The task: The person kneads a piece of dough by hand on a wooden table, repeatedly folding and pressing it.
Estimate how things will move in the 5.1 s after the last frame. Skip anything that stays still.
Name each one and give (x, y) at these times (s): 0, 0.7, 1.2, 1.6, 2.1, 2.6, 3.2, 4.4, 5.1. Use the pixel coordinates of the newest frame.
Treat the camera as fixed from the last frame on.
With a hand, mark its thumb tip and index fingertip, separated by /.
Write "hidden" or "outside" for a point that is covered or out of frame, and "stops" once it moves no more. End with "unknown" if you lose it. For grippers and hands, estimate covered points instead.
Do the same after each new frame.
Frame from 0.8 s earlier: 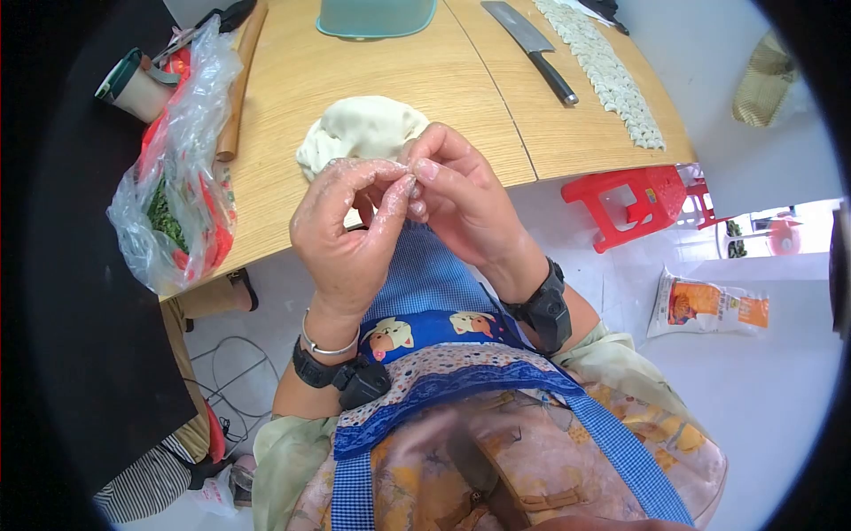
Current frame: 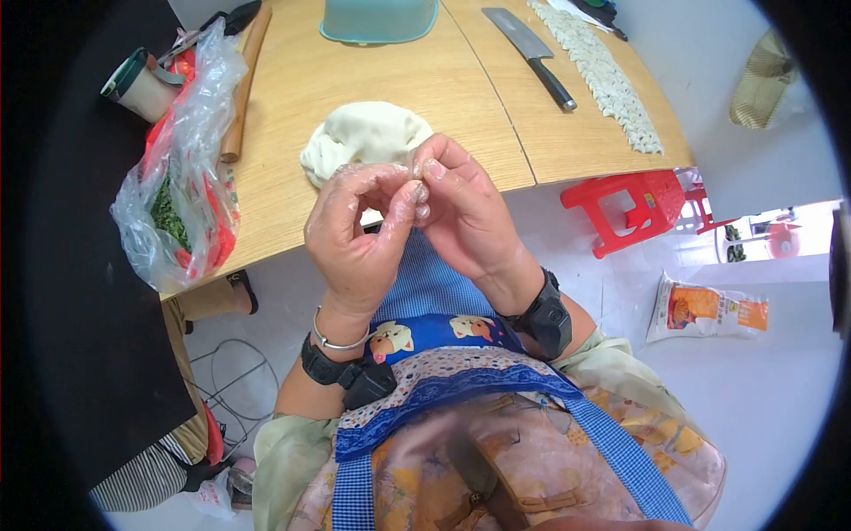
white dough ball: (368, 143) (368, 143) (368, 143) (368, 143) (368, 143) (368, 143) (370, 148) (371, 128) (365, 72)
left hand: (412, 189)/(399, 174) (405, 190)/(396, 173) (350, 157)/(351, 146) (366, 163)/(364, 141) (404, 201)/(399, 180) (406, 190)/(406, 180) (350, 153)/(339, 122) (348, 136)/(346, 97) (326, 115)/(308, 65)
right hand: (430, 160)/(424, 167) (422, 170)/(418, 169) (455, 145)/(444, 163) (463, 154)/(456, 176) (470, 176)/(472, 198) (443, 197)/(454, 207) (407, 167)/(412, 121) (396, 162)/(396, 100) (424, 109)/(437, 75)

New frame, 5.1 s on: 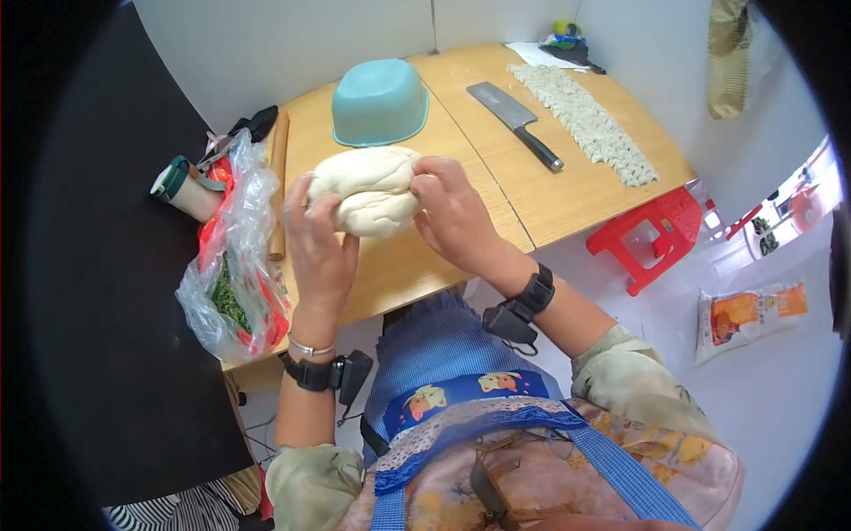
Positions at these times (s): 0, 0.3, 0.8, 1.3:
white dough ball: (368, 191) (377, 205) (382, 243) (384, 225)
left hand: (347, 225)/(325, 195) (337, 221)/(324, 209) (381, 257)/(367, 234) (383, 221)/(366, 195)
right hand: (420, 210)/(420, 185) (401, 180)/(400, 164) (401, 259)/(398, 226) (394, 222)/(392, 191)

